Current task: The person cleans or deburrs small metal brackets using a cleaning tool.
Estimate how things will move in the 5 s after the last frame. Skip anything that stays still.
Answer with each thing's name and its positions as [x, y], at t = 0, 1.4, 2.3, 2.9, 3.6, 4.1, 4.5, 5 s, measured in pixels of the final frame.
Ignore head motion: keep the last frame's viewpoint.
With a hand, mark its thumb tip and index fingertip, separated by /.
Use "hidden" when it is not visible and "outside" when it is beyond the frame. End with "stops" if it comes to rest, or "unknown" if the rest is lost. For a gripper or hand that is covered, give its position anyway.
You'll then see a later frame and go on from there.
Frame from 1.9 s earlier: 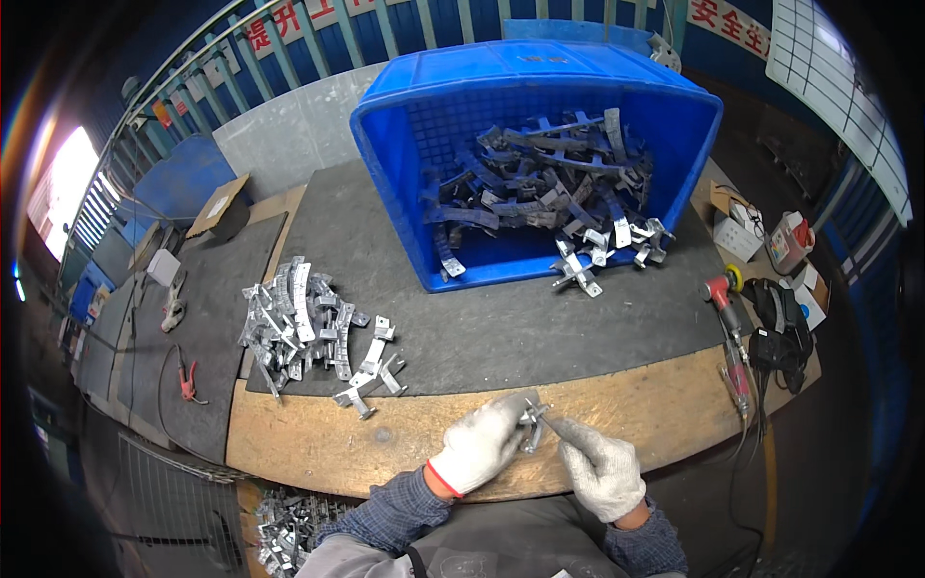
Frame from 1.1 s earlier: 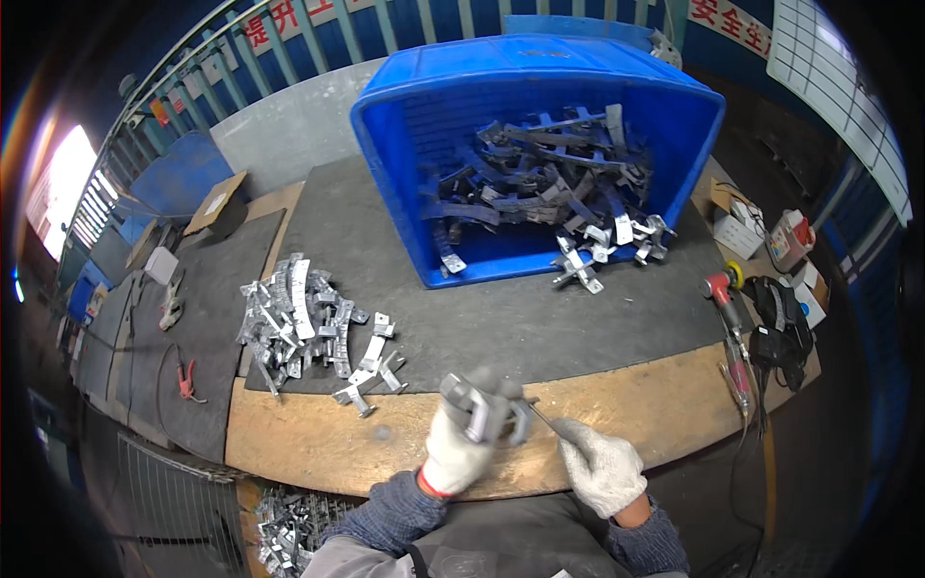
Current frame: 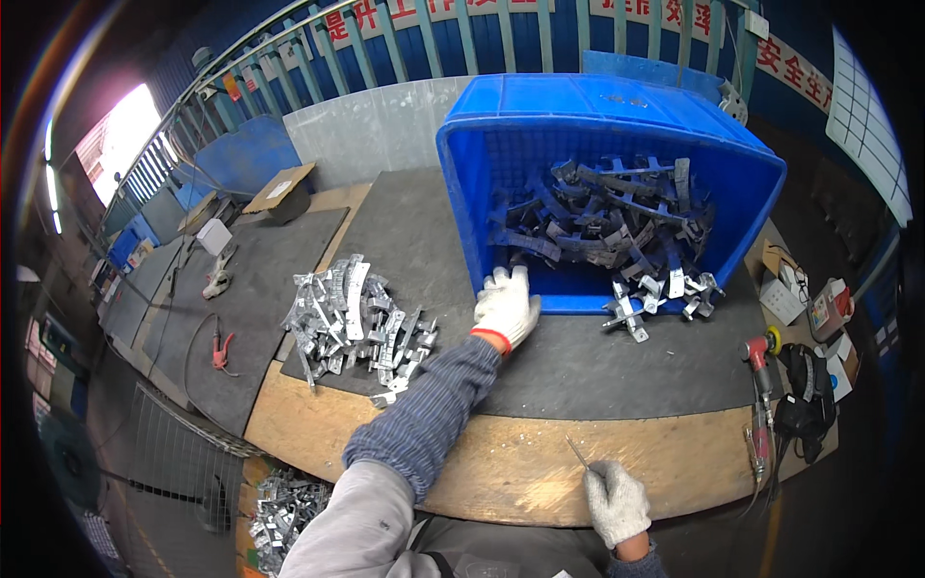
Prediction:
thin metal deburring file: [581, 457] [585, 443] [578, 444] [585, 441] [591, 437] [589, 430] [610, 425] [620, 415]
curved metal bracket: [513, 269] [566, 423] [522, 395] [582, 478] [431, 339] [455, 345] stops
curved metal bracket: [627, 312] [627, 312] [627, 312] [627, 312] [627, 312] [621, 313] [586, 375] [583, 468]
curved metal bracket: [622, 319] [622, 319] [622, 319] [622, 319] [622, 319] [613, 343] [604, 362] [607, 364]
left hand: [533, 298]/[517, 269] [565, 430]/[575, 401] [523, 392]/[518, 362] [584, 466]/[586, 423] [430, 362]/[416, 323] [607, 328]/[617, 304] [576, 384]/[574, 372] [560, 472]/[578, 485]
right hand: [590, 476]/[595, 470] [591, 468]/[594, 440] [591, 474]/[593, 454] [582, 473]/[590, 463] [597, 457]/[602, 451] [601, 455]/[607, 447] [613, 450]/[620, 443] [625, 443]/[607, 435]

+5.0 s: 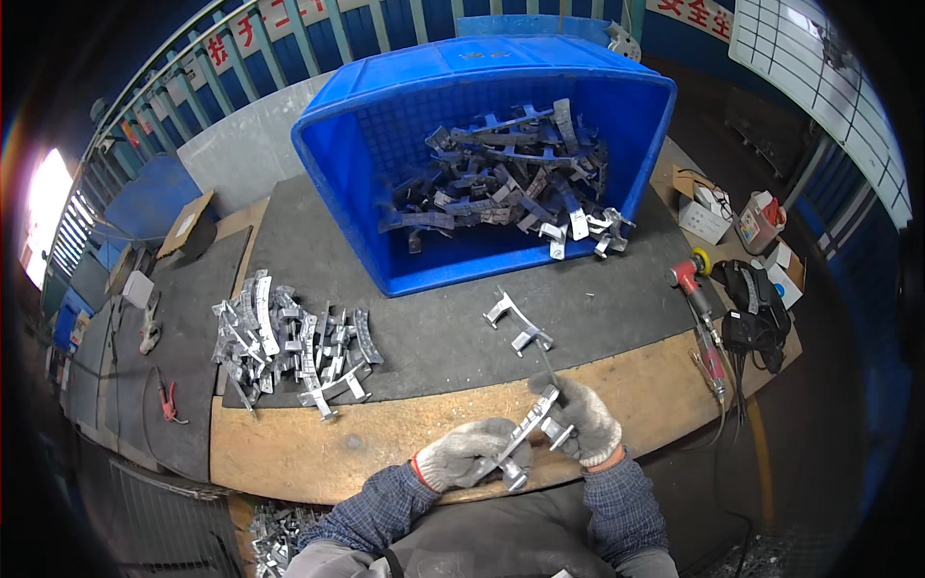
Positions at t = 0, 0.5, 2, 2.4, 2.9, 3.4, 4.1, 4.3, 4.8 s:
thin metal deburring file: [549, 370] [511, 380] [493, 416] [509, 428] [540, 412] [563, 388] [517, 406] stops
curved metal bracket: [523, 431] [500, 431] [501, 464] [427, 365] hidden hidden hidden hidden hidden
curved metal bracket: [520, 318] [520, 318] [520, 318] [520, 318] [520, 318] [518, 342] [505, 399] [502, 403] [462, 384]
left hand: [499, 439]/[525, 449] [511, 438]/[504, 396] [512, 457]/[518, 433] [411, 379]/[410, 353] [494, 336]/[516, 301] [512, 348]/[524, 315] [498, 405]/[500, 369] [489, 414]/[496, 377] [466, 386]/[460, 361]
right hand: [560, 397]/[542, 393] [521, 415]/[523, 395] [526, 446]/[528, 429] [529, 447]/[531, 436] [554, 433]/[558, 420] [573, 421]/[577, 398] [541, 437]/[532, 413] [540, 442]/[532, 419] [536, 437]/[531, 411]

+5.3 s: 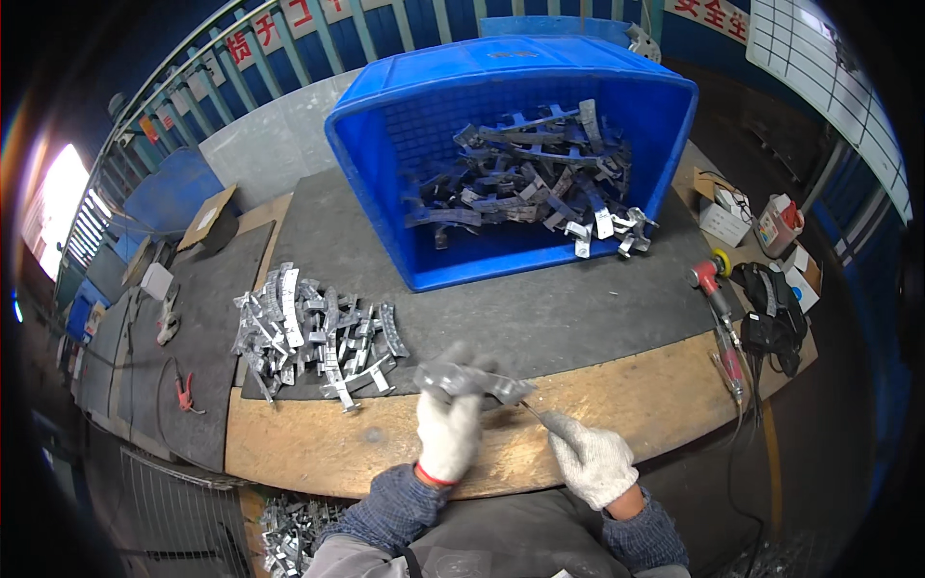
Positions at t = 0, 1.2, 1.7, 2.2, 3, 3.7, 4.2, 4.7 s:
thin metal deburring file: [533, 410] [556, 404] [568, 403] [562, 401] [551, 408] [565, 393] [589, 381] [579, 384]
pile of silver metal brackets: [311, 334] [311, 334] [296, 327] [283, 322] [289, 328] stops
curved metal bracket: hidden hidden hidden hidden hidden [505, 315] [531, 384] [552, 368]
curved metal bracket: hidden hidden hidden hidden hidden [475, 294] [506, 363] [521, 369]
left hand: [479, 387]/[467, 352] [427, 359]/[415, 329] [380, 359]/[377, 336] [330, 379]/[334, 359] [448, 215]/[452, 193] [505, 329]/[517, 296] [526, 393]/[551, 367] [552, 379]/[551, 351]
right hand: [555, 437]/[551, 421] [570, 418]/[573, 412] [578, 417]/[582, 412] [576, 419]/[579, 414] [562, 426]/[562, 419] [575, 417]/[573, 412] [594, 409]/[593, 402] [585, 413]/[590, 390]

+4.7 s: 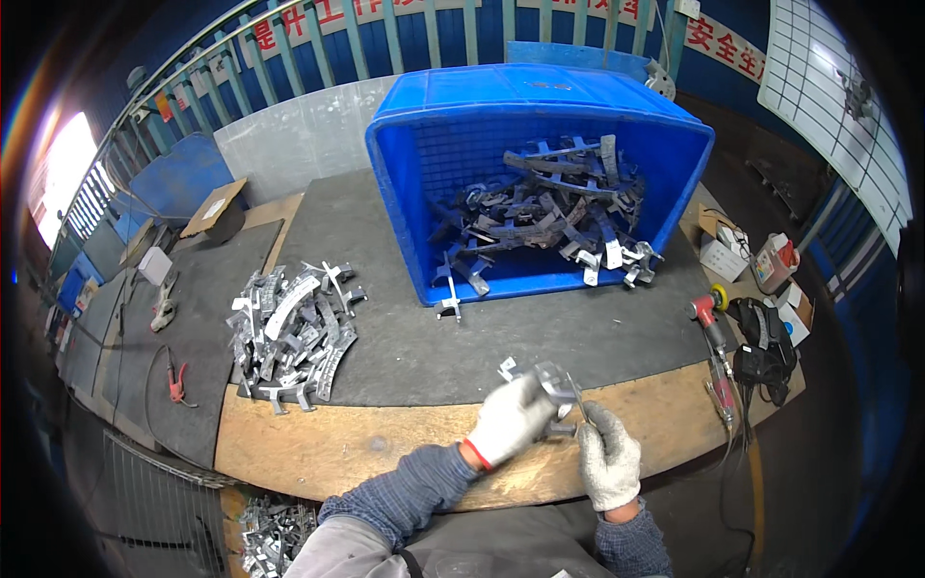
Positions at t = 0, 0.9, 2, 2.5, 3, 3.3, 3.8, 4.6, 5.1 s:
thin metal deburring file: [581, 403] [546, 428] [535, 432] [530, 437] [525, 442] [543, 447] [571, 432] [531, 424] [513, 438]
curved metal bracket: [555, 387] [537, 415] [475, 395] [504, 459] hidden hidden hidden hidden hidden
curved metal bracket: [520, 383] [520, 383] [520, 383] [520, 383] [520, 383] [520, 383] [516, 404] [518, 418] [480, 393]
left hand: [554, 397]/[554, 370] [523, 424]/[532, 386] [476, 399]/[466, 368] [509, 442]/[510, 425] [333, 347]/[309, 324] [516, 396]/[550, 370] [500, 405]/[521, 385] [511, 424]/[519, 390] [486, 396]/[480, 375]
right hand: [585, 430]/[591, 409] [562, 457]/[556, 430] [549, 457]/[547, 436] [514, 461]/[512, 452] [542, 458]/[539, 451] [557, 466]/[557, 459] [582, 456]/[584, 447] [546, 450]/[542, 423] [544, 467]/[537, 445]

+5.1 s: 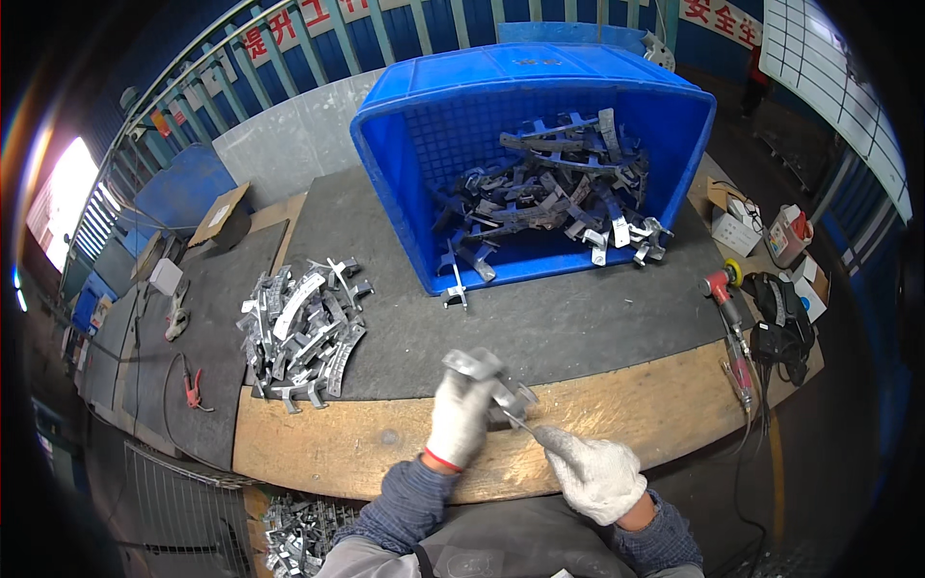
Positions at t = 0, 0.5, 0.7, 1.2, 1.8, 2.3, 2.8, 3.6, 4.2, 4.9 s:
thin metal deburring file: [525, 426] [533, 421] [540, 418] [557, 410] [552, 422] [561, 403] [572, 381] [577, 421] [537, 419] [533, 428]
curved metal bracket: [490, 381] [485, 407] [547, 437] [276, 377] [273, 386] stops
curved metal bracket: [455, 279] [455, 279] [455, 279] [455, 279] [446, 287] [547, 422] [531, 449] [537, 403] [522, 422] [519, 426]
left hand: [496, 385]/[490, 363] [492, 410]/[476, 368] [545, 438]/[531, 392] [302, 366]/[282, 356] [469, 283]/[454, 260] [534, 420]/[553, 393] [535, 449]/[540, 418] [540, 403]/[536, 386] [519, 426]/[523, 391] [522, 425]/[514, 391]
right hand: [557, 456]/[549, 433] [555, 444]/[552, 429] [557, 442]/[555, 433] [572, 428]/[568, 431] [565, 440]/[567, 439] [591, 403]/[579, 395] [570, 412]/[550, 411] [584, 440]/[584, 408] [556, 445]/[548, 419] [555, 457]/[547, 430]

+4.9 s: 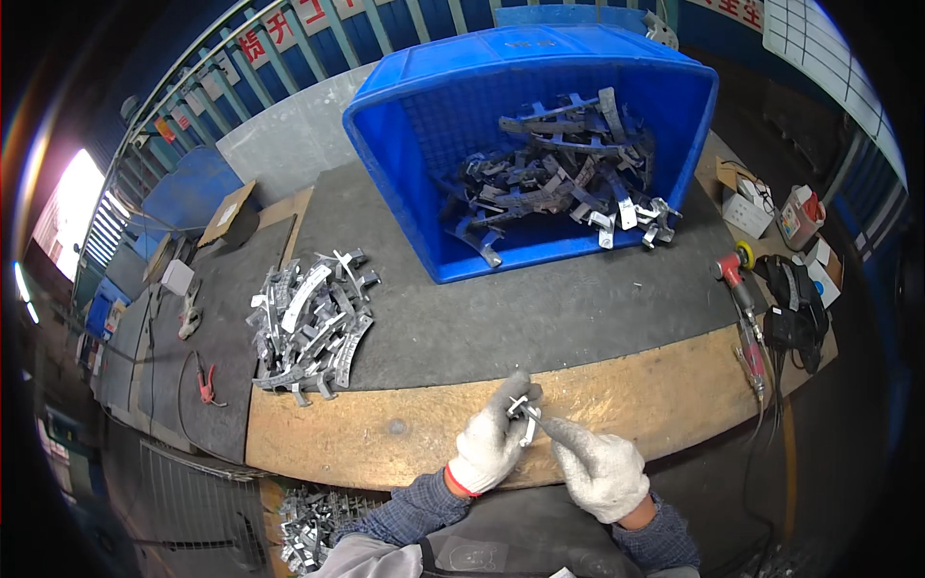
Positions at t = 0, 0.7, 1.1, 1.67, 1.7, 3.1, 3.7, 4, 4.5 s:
thin metal deburring file: [536, 418] [537, 409] [543, 408] [549, 406] [548, 407] [543, 390] [542, 403] [552, 400] [546, 412]
curved metal bracket: [525, 415] [476, 405] [559, 436] hidden hidden hidden hidden hidden hidden
curved metal bracket: [480, 243] [480, 243] [480, 243] [480, 243] [480, 243] [534, 403] [541, 418] [478, 373] [493, 426]
left hand: [528, 414]/[519, 379] [485, 400]/[471, 378] [537, 429]/[547, 399] [323, 306]/[303, 287] [347, 306]/[331, 281] [540, 409]/[539, 365] [530, 424]/[547, 383] [481, 366]/[473, 341] [510, 418]/[514, 389]
right hand: [559, 448]/[551, 419] [563, 443]/[558, 424] [552, 446]/[553, 440] [565, 421]/[570, 416] [565, 421]/[570, 416] [562, 416]/[558, 394] [563, 431]/[556, 407] [577, 436]/[572, 414] [565, 434]/[561, 415]

